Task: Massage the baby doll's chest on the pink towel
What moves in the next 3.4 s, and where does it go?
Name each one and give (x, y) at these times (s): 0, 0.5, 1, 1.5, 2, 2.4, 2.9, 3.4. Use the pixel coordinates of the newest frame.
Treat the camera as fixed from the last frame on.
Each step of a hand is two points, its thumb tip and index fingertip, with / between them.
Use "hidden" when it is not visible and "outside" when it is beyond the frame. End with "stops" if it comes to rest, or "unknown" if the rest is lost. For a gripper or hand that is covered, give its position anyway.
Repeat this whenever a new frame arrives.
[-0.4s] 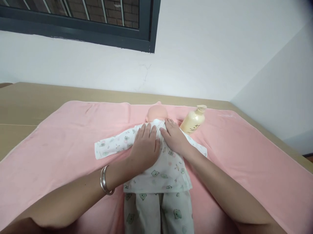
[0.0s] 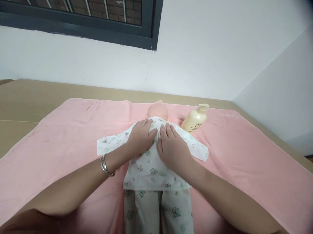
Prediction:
left hand: (154, 129)/(153, 123) (152, 128)/(153, 123) (151, 129)/(154, 123) (151, 130)/(154, 123) (151, 129)/(154, 124) (149, 125)/(152, 121) (182, 105)/(184, 104) unknown
right hand: (160, 138)/(162, 125) (160, 135)/(161, 124) (156, 136)/(155, 124) (159, 134)/(156, 122) (158, 136)/(153, 126) (156, 144)/(152, 130) (208, 99)/(214, 82) (196, 104)/(194, 103)

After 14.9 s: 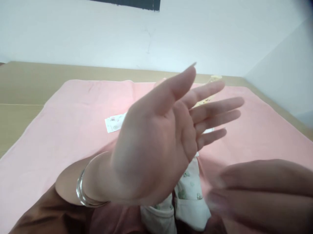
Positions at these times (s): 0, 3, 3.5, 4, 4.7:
baby doll in white patterned pajamas: (171, 150) (171, 150) (171, 150) (171, 150) (164, 138)

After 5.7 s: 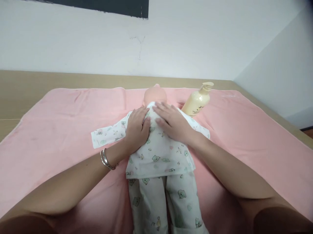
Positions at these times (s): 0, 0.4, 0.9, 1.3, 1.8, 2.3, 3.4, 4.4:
left hand: (148, 117)/(151, 110) (148, 118)/(144, 109) (149, 119)/(145, 109) (152, 119)/(151, 108) (151, 117)/(152, 108) (152, 122)/(153, 111) (151, 119)/(150, 109) (157, 124)/(154, 114)
right hand: (156, 120)/(153, 109) (154, 125)/(152, 112) (160, 112)/(166, 104) (158, 123)/(160, 110) (158, 120)/(160, 107) (159, 118)/(160, 107) (157, 117)/(156, 107) (161, 114)/(161, 114)

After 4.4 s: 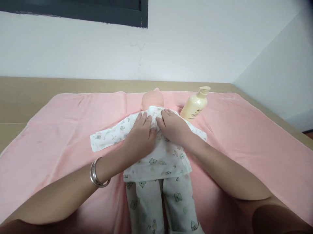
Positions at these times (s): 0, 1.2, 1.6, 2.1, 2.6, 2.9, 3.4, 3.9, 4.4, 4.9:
left hand: (154, 127)/(152, 117) (149, 125)/(149, 115) (151, 126)/(150, 115) (151, 124)/(149, 114) (150, 125)/(147, 113) (150, 127)/(149, 113) (151, 128)/(150, 116) (152, 130)/(151, 116) (146, 122)/(147, 112) (144, 123)/(144, 112)
right hand: (158, 118)/(159, 118) (153, 126)/(156, 113) (155, 122)/(158, 111) (158, 117)/(159, 108) (158, 127)/(156, 117) (157, 123)/(156, 113) (159, 120)/(159, 111) (160, 118)/(159, 110) (164, 114)/(160, 106) (153, 126)/(148, 113)

